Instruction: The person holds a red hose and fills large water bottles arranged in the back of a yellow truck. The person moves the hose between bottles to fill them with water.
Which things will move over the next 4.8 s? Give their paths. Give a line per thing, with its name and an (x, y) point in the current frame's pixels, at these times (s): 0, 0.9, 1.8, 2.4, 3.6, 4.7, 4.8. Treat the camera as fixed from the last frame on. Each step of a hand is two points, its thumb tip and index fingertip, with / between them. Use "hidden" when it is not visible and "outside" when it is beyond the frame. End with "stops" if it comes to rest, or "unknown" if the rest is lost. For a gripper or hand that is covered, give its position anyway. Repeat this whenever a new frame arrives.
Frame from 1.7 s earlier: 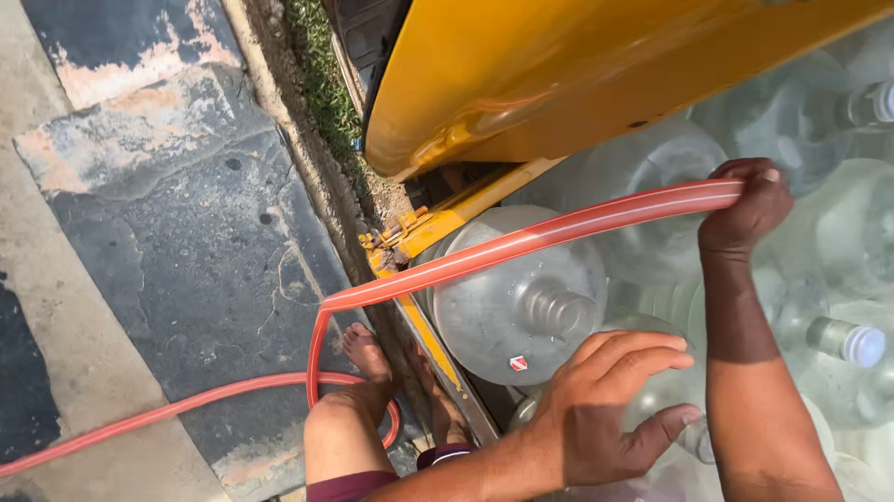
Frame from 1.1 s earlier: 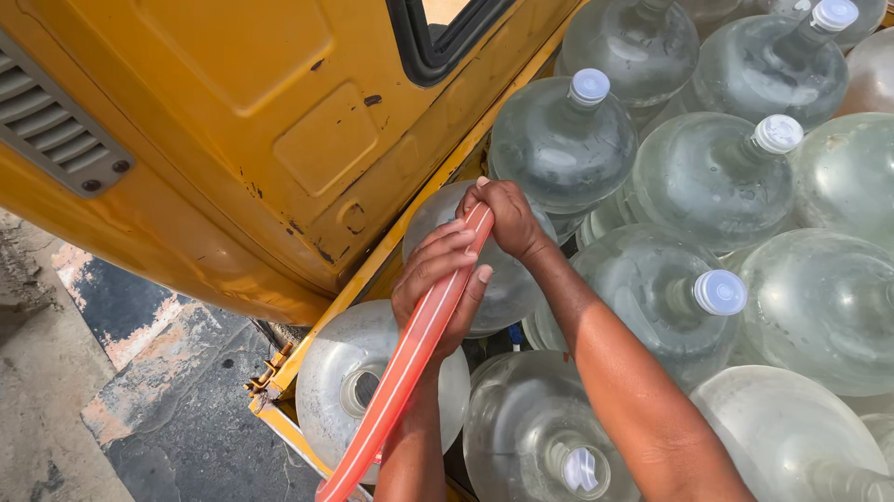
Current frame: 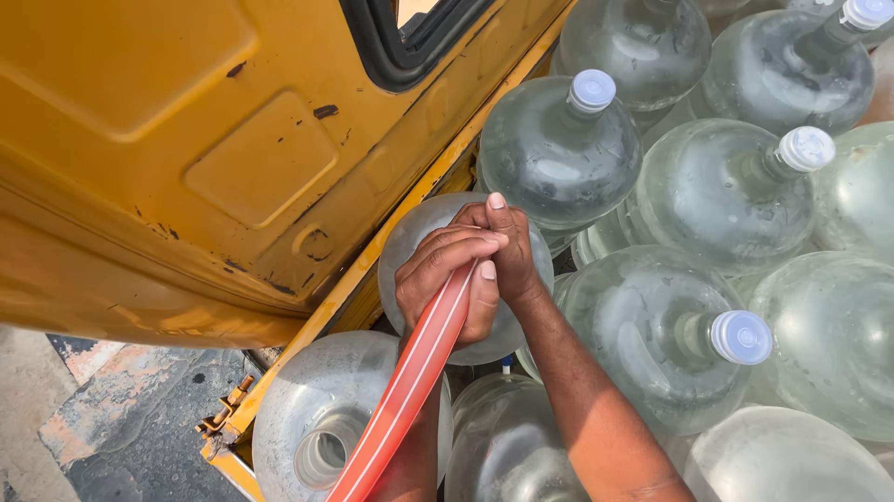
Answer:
red hose with white stripes: (409, 382) (432, 347) (407, 375) (401, 374) (396, 376) (407, 365) (407, 365)
left hand: (490, 255)/(492, 237) (519, 261)/(497, 179) (529, 252)/(511, 191) (519, 248)/(505, 187) (506, 241)/(499, 191) (503, 245)/(486, 182) (503, 246)/(486, 181)
right hand: (502, 197)/(466, 243) (526, 181)/(488, 209) (507, 196)/(481, 216) (506, 193)/(471, 214) (504, 191)/(466, 219) (499, 189)/(475, 236) (499, 189)/(474, 236)

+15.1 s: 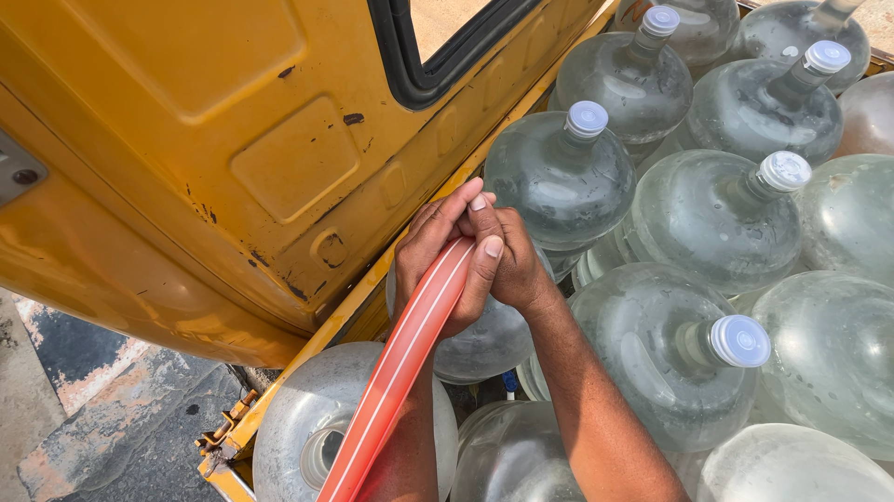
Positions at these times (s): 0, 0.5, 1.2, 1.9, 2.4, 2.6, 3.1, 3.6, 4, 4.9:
red hose with white stripes: (393, 370) (392, 369) (397, 368) (405, 361) (412, 342) (411, 337) (410, 343) (414, 355) (431, 314) (436, 298)
right hand: (483, 200)/(451, 243) (481, 202)/(447, 243) (482, 203)/(452, 248) (494, 201)/(466, 247) (487, 203)/(469, 250) (488, 202)/(472, 247) (487, 195)/(469, 235) (497, 187)/(479, 222) (497, 185)/(476, 223) (489, 200)/(476, 243)

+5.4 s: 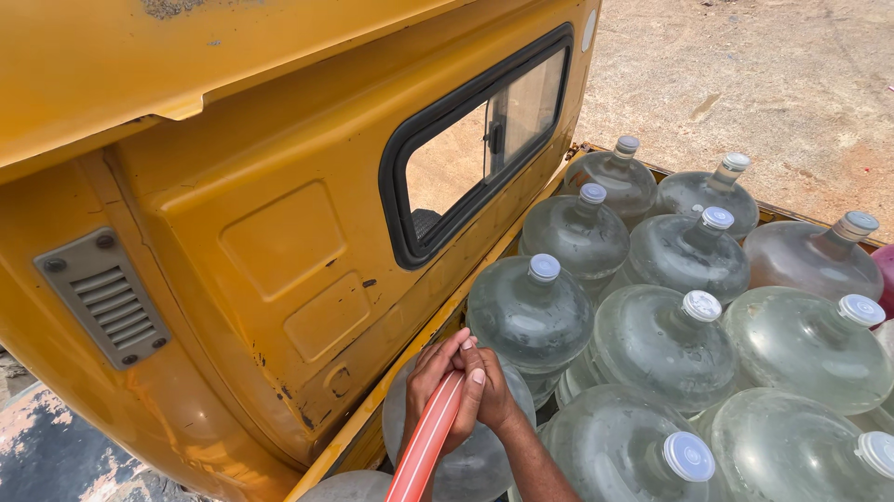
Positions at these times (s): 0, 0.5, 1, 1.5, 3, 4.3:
red hose with white stripes: (427, 436) (422, 446) (420, 448) (422, 443) (415, 456) (408, 473)

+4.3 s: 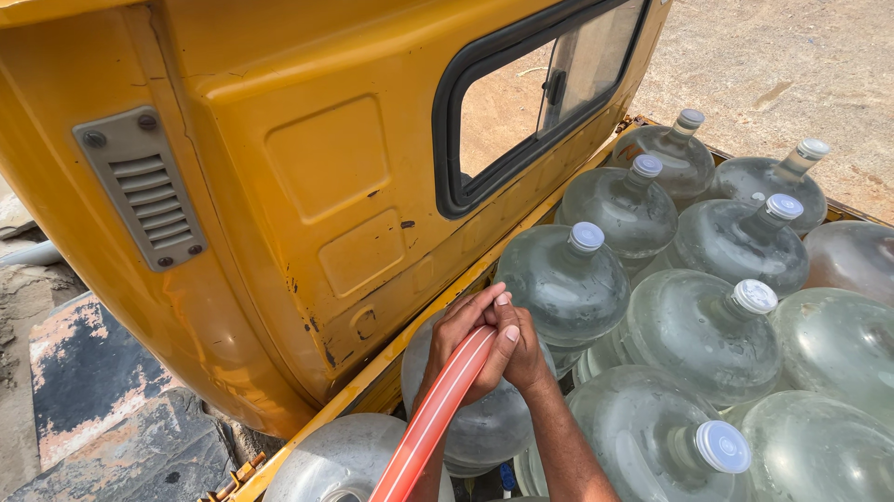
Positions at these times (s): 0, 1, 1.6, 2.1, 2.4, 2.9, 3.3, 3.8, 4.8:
red hose with white stripes: (432, 414) (428, 414) (428, 416) (427, 416) (427, 419) (421, 433) (427, 426) (430, 412) (419, 438)

